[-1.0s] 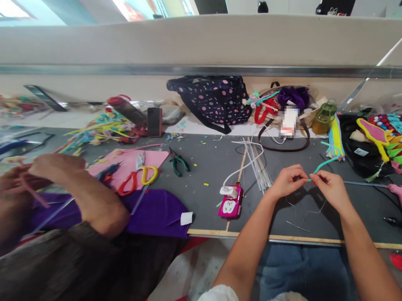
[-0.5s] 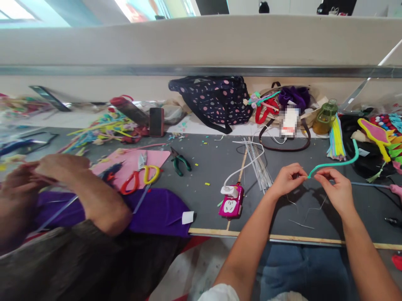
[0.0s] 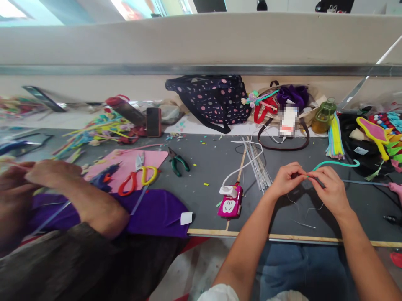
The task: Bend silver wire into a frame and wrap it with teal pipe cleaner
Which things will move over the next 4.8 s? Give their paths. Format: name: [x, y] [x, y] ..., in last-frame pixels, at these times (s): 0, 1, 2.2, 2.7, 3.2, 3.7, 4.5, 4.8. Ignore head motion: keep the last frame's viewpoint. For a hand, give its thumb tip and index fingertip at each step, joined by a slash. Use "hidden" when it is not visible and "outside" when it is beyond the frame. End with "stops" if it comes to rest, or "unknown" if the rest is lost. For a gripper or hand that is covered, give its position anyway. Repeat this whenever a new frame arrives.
teal pipe cleaner: [336, 164] [335, 169] [344, 181] [313, 192] [319, 200] [323, 193] [320, 192] [313, 175]

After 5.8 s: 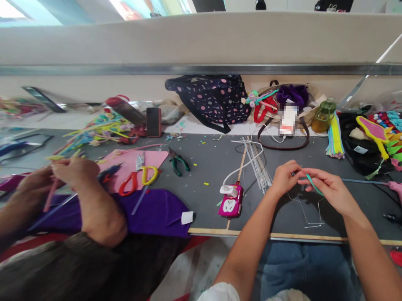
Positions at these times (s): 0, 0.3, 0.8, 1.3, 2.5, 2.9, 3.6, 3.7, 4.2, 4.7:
teal pipe cleaner: [315, 187] [330, 161] [353, 181] [337, 162] [336, 166] [343, 178] [344, 179] [349, 184] [308, 170] [320, 198]
left hand: [304, 173]/[303, 176] [305, 175]/[304, 178] [306, 175]/[305, 178] [309, 177]/[309, 179] [308, 175]/[308, 176] [308, 174]/[307, 176] [308, 174]/[305, 176] [308, 174]/[306, 176] [306, 170]/[303, 173] [304, 170]/[306, 167]
right hand: [311, 179]/[301, 173] [317, 179]/[311, 166] [307, 178]/[305, 173] [309, 172]/[310, 180] [310, 174]/[309, 174] [310, 173]/[309, 175] [313, 177]/[307, 169] [313, 177]/[308, 173] [314, 176]/[311, 170] [309, 175]/[307, 177]

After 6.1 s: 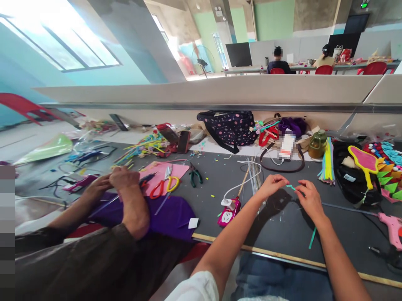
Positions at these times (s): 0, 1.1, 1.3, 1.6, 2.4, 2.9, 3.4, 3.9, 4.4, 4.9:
teal pipe cleaner: [305, 209] [293, 195] [291, 197] [293, 196] [295, 219] [309, 202] [310, 235] [294, 232] [310, 191] [261, 165]
bent silver wire frame: [281, 206] [293, 211] [291, 204] [294, 193] hidden hidden [284, 202] [280, 198] hidden hidden
left hand: [288, 182]/[289, 185] [290, 196]/[287, 197] [287, 197]/[288, 199] [287, 196]/[289, 199] [286, 192]/[288, 195] [282, 187]/[283, 187] [286, 192]/[287, 193] [285, 190]/[283, 192] [281, 182]/[280, 184] [274, 172]/[273, 176]
right hand: [297, 190]/[294, 191] [299, 196]/[297, 197] [297, 198]/[295, 201] [298, 200]/[297, 202] [299, 220]/[295, 209] [298, 223]/[294, 214] [291, 193]/[286, 186] [286, 187]/[286, 189] [283, 178]/[283, 177] [287, 135]/[294, 129]

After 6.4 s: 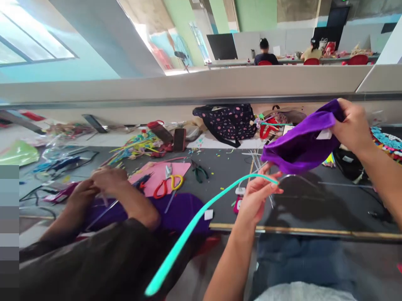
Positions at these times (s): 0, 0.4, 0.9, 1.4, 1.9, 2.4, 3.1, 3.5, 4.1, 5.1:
teal pipe cleaner: [210, 203] [201, 288] outside [219, 201] [213, 203] [211, 140] [256, 147] [269, 157] [288, 154] [295, 145]
bent silver wire frame: [292, 186] outside outside [291, 224] [284, 216] [271, 125] hidden hidden [303, 182] [299, 179]
purple cloth: [305, 140] [309, 224] [326, 269] [314, 235] [305, 230] [303, 235] stops
left hand: [279, 186]/[279, 185] [287, 276]/[284, 271] outside [267, 213]/[262, 210] [271, 212]/[272, 206] [260, 158]/[254, 158] [287, 148]/[289, 149] [288, 160]/[287, 161] [292, 165]/[292, 168] [295, 164]/[296, 163]
right hand: [321, 116]/[323, 118] [320, 232]/[324, 219] outside [385, 225]/[389, 230] [353, 226]/[358, 222] [289, 188]/[290, 191] [290, 241]/[290, 245] [355, 148]/[343, 159] [303, 158]/[301, 160] [299, 163]/[299, 163]

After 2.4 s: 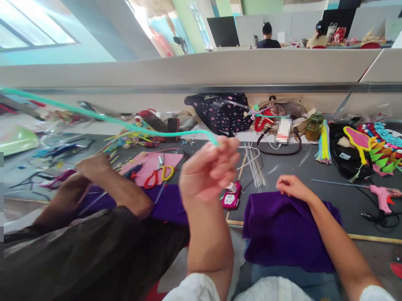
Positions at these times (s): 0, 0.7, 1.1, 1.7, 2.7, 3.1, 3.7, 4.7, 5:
teal pipe cleaner: [132, 128] [239, 140] [259, 151] [278, 149] [287, 139] [284, 143] [292, 138] [302, 139] [306, 138]
bent silver wire frame: [236, 113] hidden hidden [291, 179] [288, 176] [291, 180] [293, 172] stops
left hand: [216, 154]/[215, 154] [274, 142]/[276, 143] [279, 154]/[277, 156] [281, 161]/[281, 164] [285, 159]/[286, 159] [283, 157]/[283, 157] [285, 158]/[285, 157] [282, 156]/[282, 157] [288, 154]/[288, 155]
right hand: [276, 185]/[279, 188] [272, 240]/[272, 244] [349, 145]/[336, 157] [295, 153]/[293, 155] [289, 158]/[289, 159] [288, 156]/[288, 158] [285, 153]/[286, 154] [283, 154]/[285, 154] [289, 151]/[290, 152]

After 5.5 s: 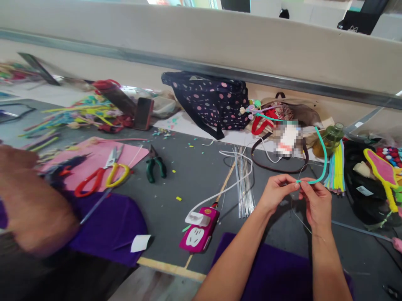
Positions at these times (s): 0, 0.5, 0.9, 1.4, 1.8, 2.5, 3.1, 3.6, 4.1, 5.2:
teal pipe cleaner: [325, 166] [321, 167] [324, 170] [328, 176] [324, 186] [325, 188] [332, 182] [322, 199] [314, 231] [294, 222]
bent silver wire frame: [309, 213] [309, 220] [309, 222] [304, 210] [305, 206] [307, 206] [303, 223] [301, 206] [298, 212] [303, 213]
left hand: [302, 186]/[298, 187] [298, 184]/[295, 188] [298, 183]/[294, 187] [293, 179]/[291, 177] [287, 175]/[285, 173] [287, 175]/[285, 173] [293, 186]/[294, 186] [288, 178]/[287, 177] [289, 181]/[290, 175] [296, 184]/[302, 182]
right hand: [302, 182]/[302, 181] [299, 184]/[299, 183] [297, 185]/[296, 184] [313, 182]/[309, 185] [301, 188]/[303, 185] [290, 192]/[290, 178] [304, 189]/[307, 172] [301, 188]/[295, 185] [306, 183]/[301, 182] [328, 180]/[317, 179]

